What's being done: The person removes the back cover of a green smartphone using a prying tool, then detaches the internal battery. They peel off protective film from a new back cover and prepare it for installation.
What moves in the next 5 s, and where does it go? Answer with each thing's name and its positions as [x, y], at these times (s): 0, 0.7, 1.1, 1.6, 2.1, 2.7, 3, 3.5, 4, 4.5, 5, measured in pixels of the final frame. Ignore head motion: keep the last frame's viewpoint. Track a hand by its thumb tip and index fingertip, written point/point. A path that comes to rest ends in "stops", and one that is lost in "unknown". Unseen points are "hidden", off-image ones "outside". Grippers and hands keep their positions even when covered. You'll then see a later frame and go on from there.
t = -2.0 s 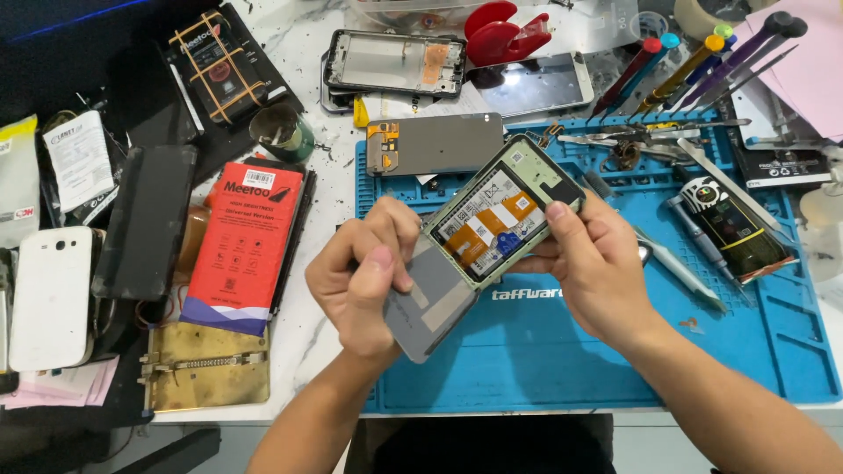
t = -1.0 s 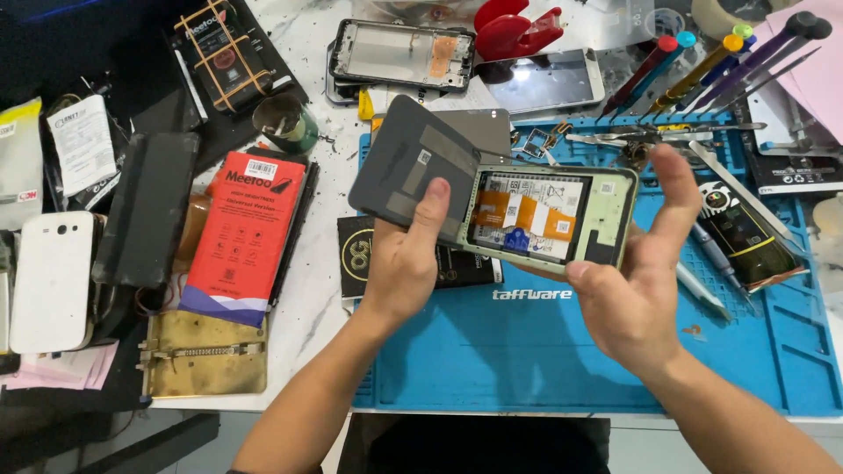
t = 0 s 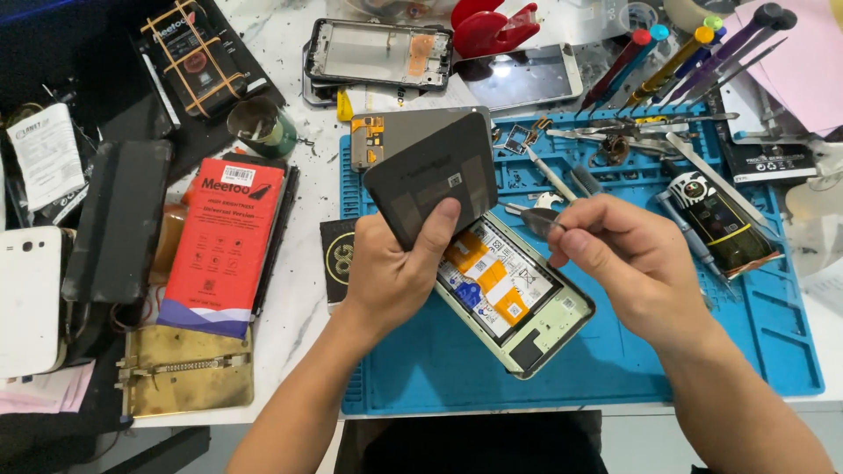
green smartphone body with exposed battery: [498, 283] [491, 286] [488, 280] [491, 286] [505, 306] [486, 335] [481, 340] [504, 340] [485, 334] [467, 327] [466, 368]
green phone back cover with gray inner side: [433, 182] [441, 194] [455, 199] [441, 186] [448, 196] [433, 196] [421, 189] [488, 248] [477, 287] [449, 274] [459, 311]
thin black adhesive strip: [540, 217] [547, 232] [550, 254] hidden hidden hidden hidden hidden hidden hidden hidden
left hand: [455, 215]/[444, 249] [464, 236]/[451, 249] [470, 239]/[459, 239] [460, 219]/[453, 247] [465, 211]/[462, 273] [448, 200]/[471, 246] [425, 191]/[451, 224] [491, 271]/[509, 253] [487, 254]/[482, 169] [485, 262]/[503, 207] [488, 280]/[524, 226]
right hand: [570, 239]/[557, 238] [589, 258]/[583, 264] [591, 314]/[577, 278] [579, 254]/[574, 200] [514, 248]/[478, 220] [515, 280]/[482, 223] [509, 289]/[476, 233] [520, 265]/[490, 220] [550, 229]/[574, 200] [549, 240]/[532, 224] [542, 250]/[507, 216]

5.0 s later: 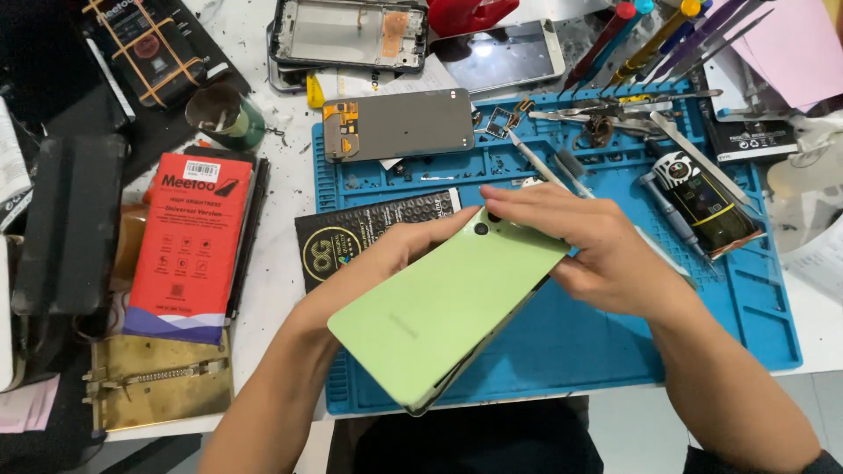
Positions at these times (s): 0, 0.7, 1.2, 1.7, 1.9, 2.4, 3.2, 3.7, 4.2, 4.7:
green smartphone body with exposed battery: [454, 369] [454, 333] [457, 330] [451, 337] [451, 327] [450, 320] [441, 320] [418, 304] [374, 276] [381, 254]
green phone back cover with gray inner side: [445, 307] [453, 277] [461, 268] [454, 280] [451, 266] [473, 214] [565, 199] [658, 194] hidden hidden
thin black adhesive strip: hidden hidden hidden hidden hidden [524, 274] [543, 302] [541, 321] hidden hidden
left hand: [475, 276]/[511, 216] [469, 262]/[509, 236] [461, 273]/[491, 218] [468, 248]/[503, 249] [460, 284]/[480, 262] [464, 278]/[491, 249] [463, 268]/[486, 254] [439, 265]/[466, 210] [372, 240]/[367, 182] [374, 233]/[356, 170]
right hand: [530, 240]/[493, 205] [531, 237]/[507, 223] [528, 239]/[504, 223] [509, 243]/[493, 226] [515, 241]/[497, 223] [563, 223]/[510, 206] [650, 142]/[634, 114] [753, 147]/[767, 96] unknown

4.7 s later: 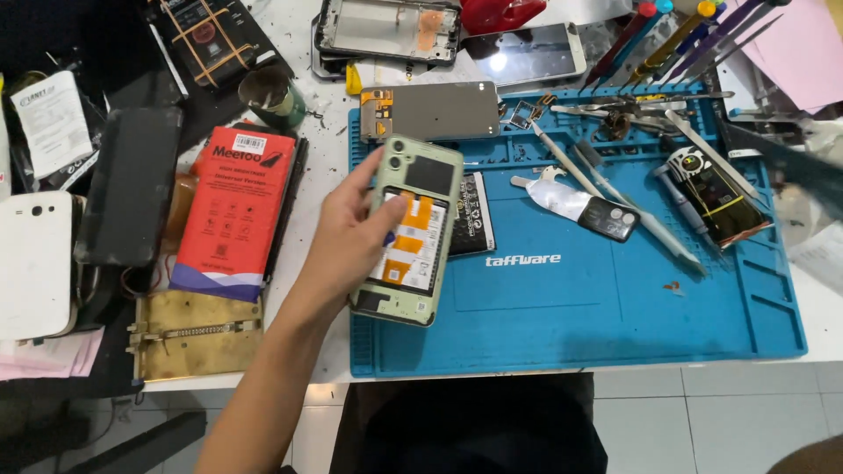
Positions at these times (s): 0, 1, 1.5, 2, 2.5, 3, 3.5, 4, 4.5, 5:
green smartphone body with exposed battery: [410, 230] [382, 256] stops
green phone back cover with gray inner side: hidden [428, 140] [460, 194] [466, 211] [463, 209] [485, 230] [458, 213] [428, 187] [454, 210] [461, 208]
thin black adhesive strip: hidden [476, 162] [507, 202] hidden hidden hidden [502, 229] [489, 212] [644, 135] hidden
left hand: [408, 206]/[392, 151] [433, 184]/[441, 167] [480, 213]/[487, 196] [494, 240]/[503, 225] [498, 237]/[505, 217] [506, 255]/[498, 274] [473, 217]/[476, 216] [475, 220]/[461, 205] [489, 243]/[484, 226] [482, 216]/[488, 208]

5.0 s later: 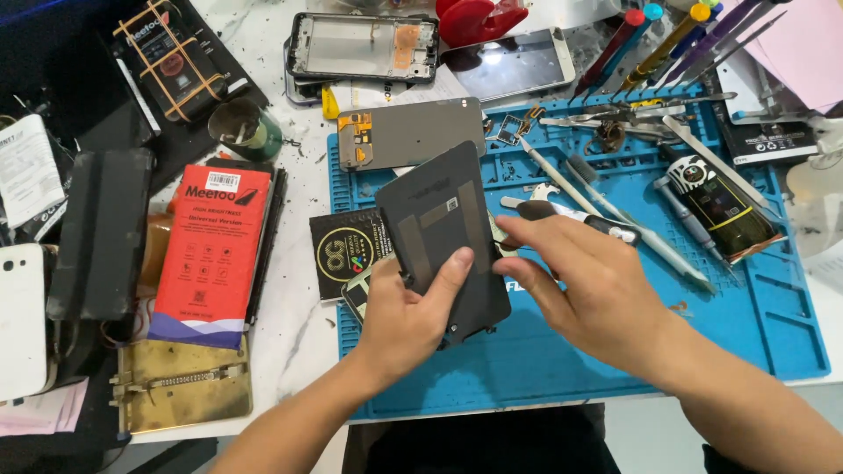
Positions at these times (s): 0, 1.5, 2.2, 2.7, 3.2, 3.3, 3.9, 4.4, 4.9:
green phone back cover with gray inner side: [443, 244] [374, 210] [383, 219] [398, 223] [386, 202] [382, 198] [334, 216] [329, 204] [361, 203]
left hand: [464, 254]/[473, 240] [392, 208]/[383, 193] [398, 210]/[390, 193] [410, 217]/[412, 202] [402, 210]/[391, 209] [430, 233]/[435, 208] [425, 219]/[438, 233] [415, 210]/[419, 201] [441, 230]/[454, 220]
right hand: [512, 264]/[501, 221] [573, 206]/[586, 194] [591, 191]/[590, 172] [577, 164]/[585, 134] [487, 272]/[502, 246] [490, 266]/[501, 243] [489, 282]/[469, 263] [516, 301]/[524, 287] [556, 211]/[545, 193]

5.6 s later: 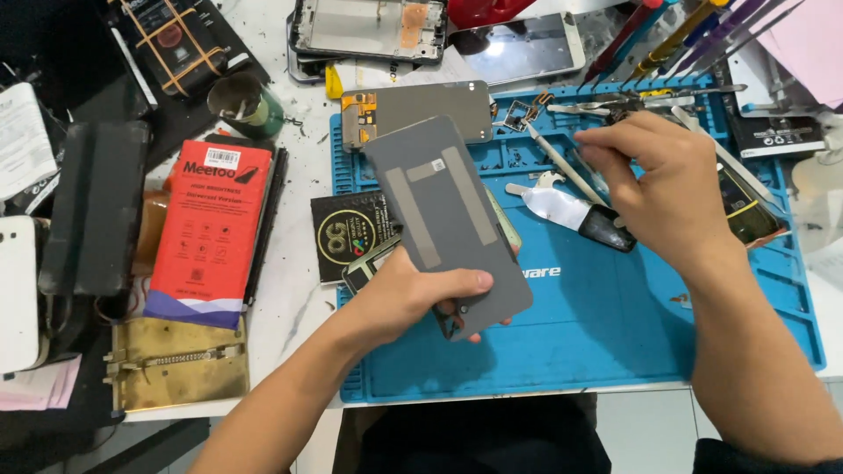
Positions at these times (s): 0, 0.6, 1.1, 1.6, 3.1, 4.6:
green phone back cover with gray inner side: [448, 226] [491, 273] [502, 307] [497, 327] [494, 322] [488, 317]
left hand: [496, 277]/[509, 250] [493, 301]/[510, 277] [505, 340]/[498, 315] [505, 321]/[522, 309] [490, 330]/[518, 327] [490, 323]/[523, 300]
right hand: [591, 149]/[581, 140] [601, 148]/[600, 134] [521, 256]/[511, 210] [538, 207]/[525, 213] [563, 191]/[557, 205] [624, 140]/[613, 130]

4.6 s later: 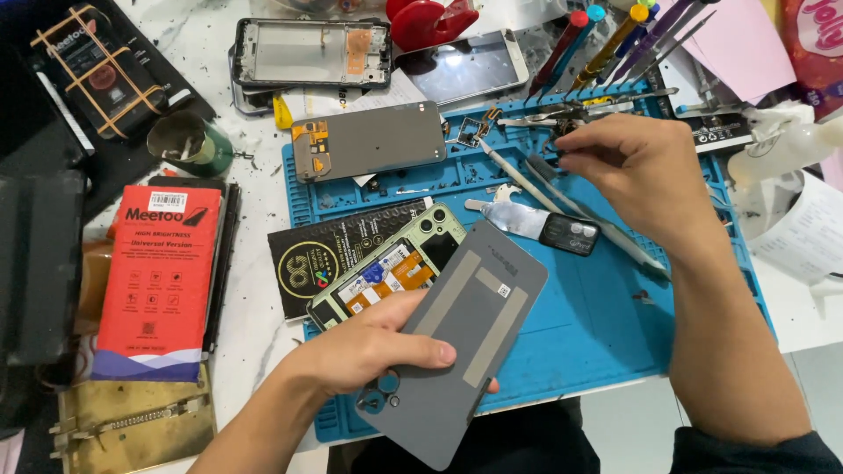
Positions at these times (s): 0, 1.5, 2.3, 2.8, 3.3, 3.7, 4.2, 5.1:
green phone back cover with gray inner side: [454, 342] [450, 368] [458, 353] [450, 354] [397, 223] [363, 209] [383, 206] [395, 208]
left hand: [455, 351]/[489, 319] [455, 375]/[470, 370] [454, 360]/[478, 344] [453, 359]/[476, 351] [412, 259]/[420, 228] [396, 244]/[402, 210] [415, 253]/[424, 238] [434, 263]/[458, 274]
right hand: [570, 153]/[559, 144] [496, 274]/[477, 261] [499, 251]/[482, 221] [498, 263]/[478, 241] [531, 179]/[541, 159] [439, 299]/[433, 279] [447, 301]/[435, 302] [475, 252]/[473, 253]

